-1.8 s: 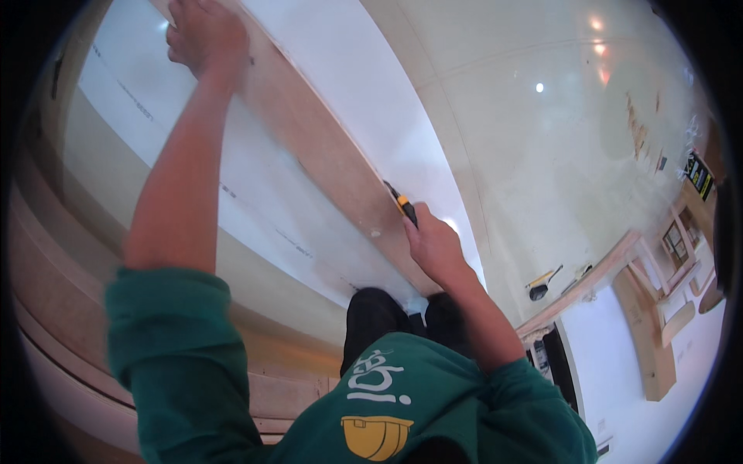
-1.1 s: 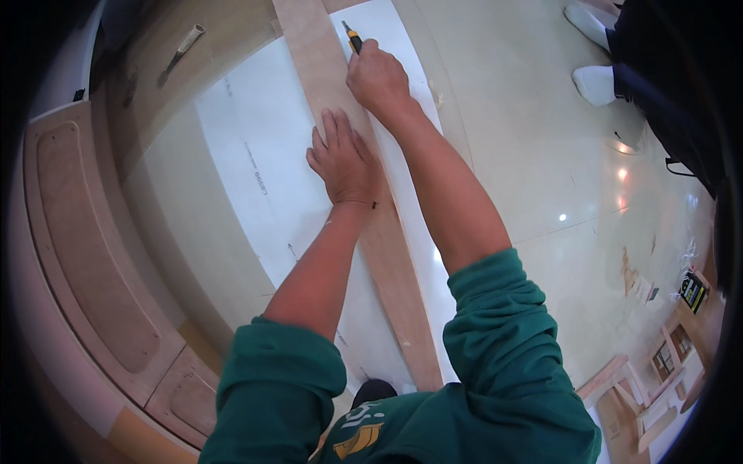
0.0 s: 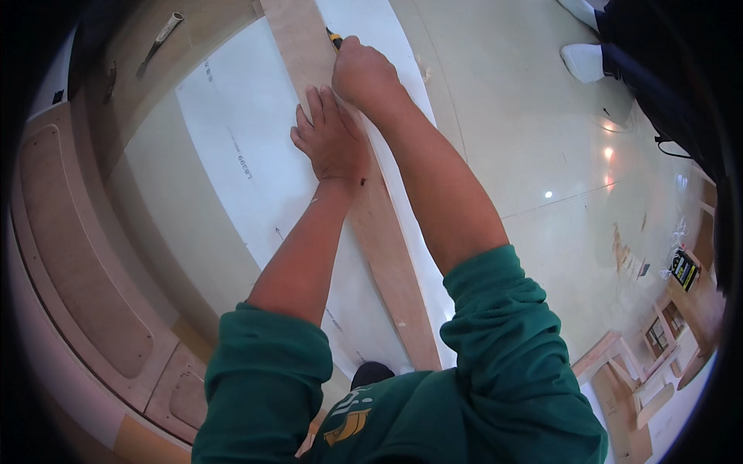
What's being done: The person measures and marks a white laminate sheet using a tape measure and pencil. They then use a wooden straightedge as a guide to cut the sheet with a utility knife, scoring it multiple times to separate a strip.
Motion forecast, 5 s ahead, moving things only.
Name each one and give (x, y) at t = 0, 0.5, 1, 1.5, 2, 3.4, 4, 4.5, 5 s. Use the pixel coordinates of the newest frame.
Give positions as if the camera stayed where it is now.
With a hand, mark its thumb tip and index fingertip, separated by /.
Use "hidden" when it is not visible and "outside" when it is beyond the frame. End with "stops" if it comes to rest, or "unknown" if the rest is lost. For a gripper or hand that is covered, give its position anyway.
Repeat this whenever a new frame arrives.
yellow and black utility knife: (339, 44) (380, 152) (410, 256) (419, 287) (466, 234) (332, 24) (378, 151) (412, 270) (422, 305)
left hand: (343, 113)/(325, 90) (339, 107)/(324, 86) (336, 101)/(324, 82) (336, 101)/(325, 84) (337, 106)/(322, 88) (344, 116)/(327, 93) (338, 108)/(323, 87) (336, 102)/(323, 83) (327, 92)/(312, 73)
right hand: (339, 69)/(354, 60) (384, 173)/(393, 173) (411, 274)/(420, 273) (417, 299)/(426, 296) (453, 241)/(454, 239) (335, 50)/(346, 40) (381, 174)/(392, 175) (413, 286)/(421, 284) (420, 318)/(429, 316)

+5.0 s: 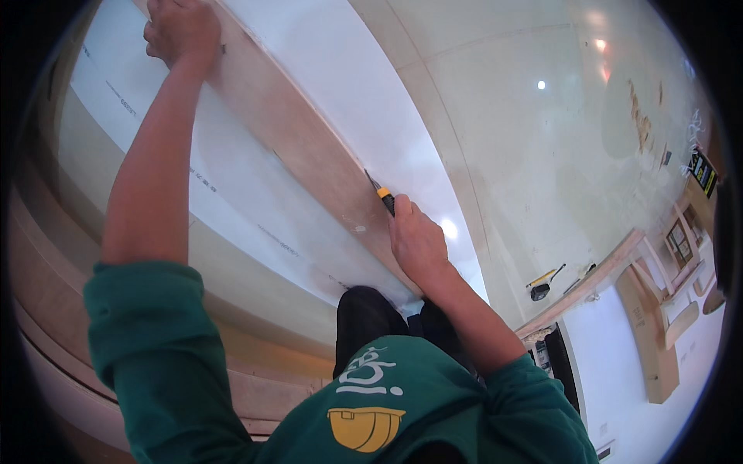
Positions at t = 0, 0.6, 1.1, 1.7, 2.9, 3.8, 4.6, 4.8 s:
yellow and black utility knife: (388, 201) outside hidden hidden (367, 158) (421, 212) outside outside
left hand: outside (195, 5)/outside (204, 7)/outside (206, 5)/outside outside (211, 5)/(191, 1) (221, 7)/outside (219, 8)/outside
right hand: (389, 218)/(401, 213) outside outside outside (367, 177)/(382, 173) (422, 224)/(430, 214) outside outside

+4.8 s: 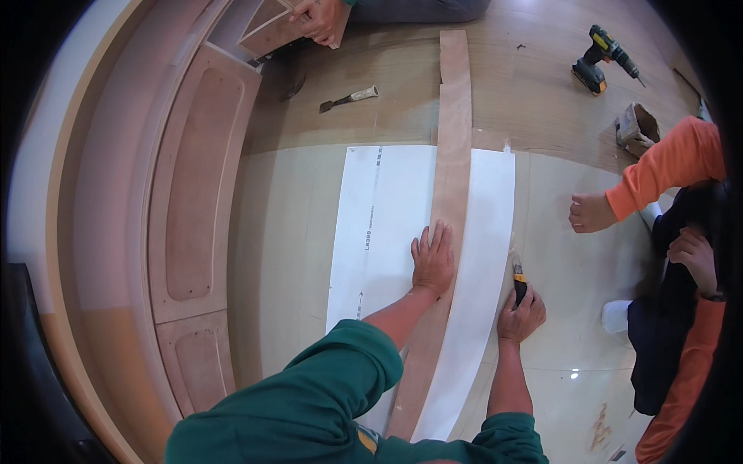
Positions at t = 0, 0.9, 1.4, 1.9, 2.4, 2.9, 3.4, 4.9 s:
yellow and black utility knife: (520, 288) (521, 288) (521, 288) (521, 287) (522, 287) (522, 287) (523, 287) (506, 250)
right hand: (515, 293)/(531, 284) (516, 294)/(531, 284) (515, 294)/(531, 284) (517, 295)/(531, 285) (517, 294)/(532, 284) (517, 294)/(532, 284) (517, 293)/(532, 284) (498, 256)/(506, 251)

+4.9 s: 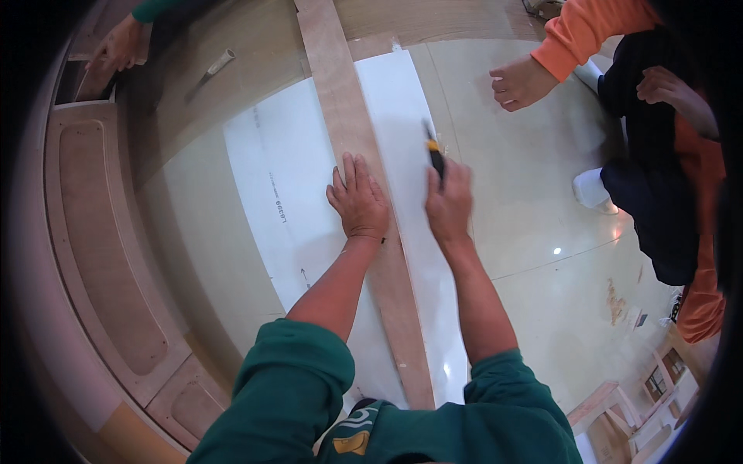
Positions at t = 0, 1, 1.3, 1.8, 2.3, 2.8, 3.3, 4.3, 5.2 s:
yellow and black utility knife: (437, 158) (171, 131) (194, 380) (370, 105) (365, 77) (362, 75) (371, 104) (410, 278) (457, 331)
left hand: (373, 181)/(359, 157) (405, 181)/(390, 153) (405, 183)/(390, 158) (376, 181)/(360, 157) (372, 180)/(357, 156) (371, 179)/(357, 155) (372, 180)/(356, 157) (364, 169)/(355, 149) (362, 173)/(353, 156)
right hand: (430, 168)/(438, 160) (138, 112)/(141, 113) (195, 386)/(206, 371) (366, 116)/(378, 120) (363, 94)/(376, 92) (364, 94)/(374, 89) (369, 128)/(380, 122) (406, 295)/(417, 296) (447, 333)/(452, 340)

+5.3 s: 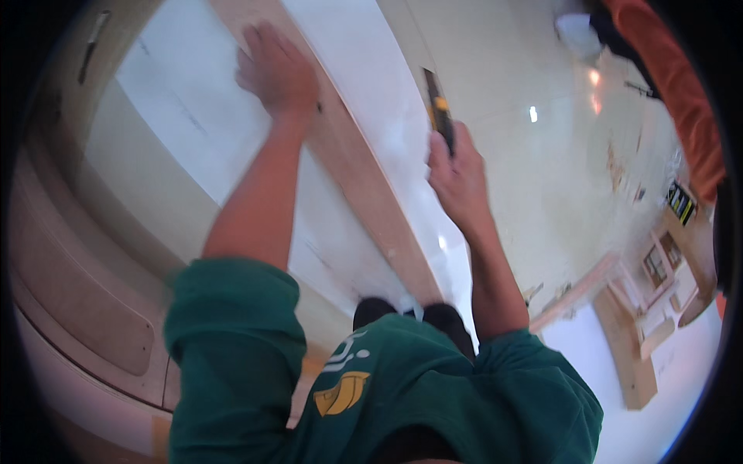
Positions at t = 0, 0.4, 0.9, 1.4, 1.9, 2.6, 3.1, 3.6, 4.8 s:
yellow and black utility knife: (443, 121) outside outside outside outside outside (406, 10) (481, 66) (507, 216)
left hand: (285, 43)/(265, 28) (292, 50)/(271, 31) (292, 51)/(271, 32) (296, 49)/(276, 29) (294, 49)/(273, 30) (295, 49)/(273, 29) (292, 49)/(271, 31) (285, 40)/(270, 27) (368, 191)/(346, 171)
right hand: (425, 139)/(432, 145) outside outside (284, 9)/(303, 0) outside outside (378, 29)/(405, 23) (462, 80)/(480, 75) (497, 220)/(510, 211)

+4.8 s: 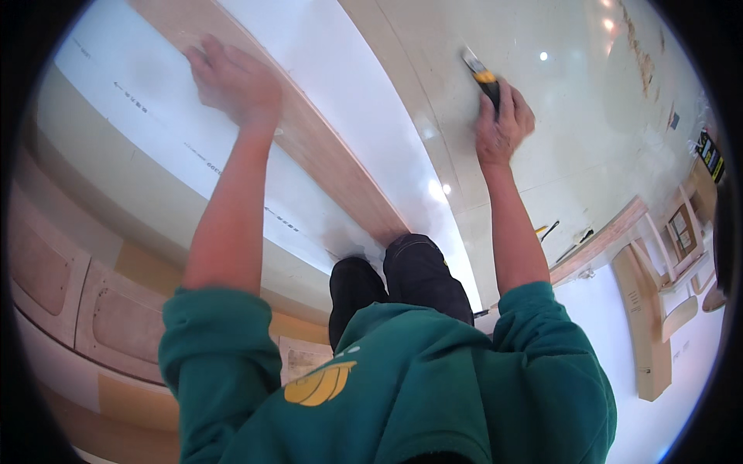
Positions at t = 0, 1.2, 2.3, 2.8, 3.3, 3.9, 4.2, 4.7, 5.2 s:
yellow and black utility knife: (490, 88) hidden (476, 202) (436, 230) (498, 199) (509, 185) (512, 184) (495, 161) (285, 32)
left hand: (232, 48)/(209, 36) (274, 86)/(251, 69) (282, 112)/(257, 92) (274, 110)/(245, 93) (273, 113)/(244, 98) (283, 115)/(255, 99) (287, 113)/(260, 97) (295, 112)/(272, 96) (300, 112)/(279, 95)

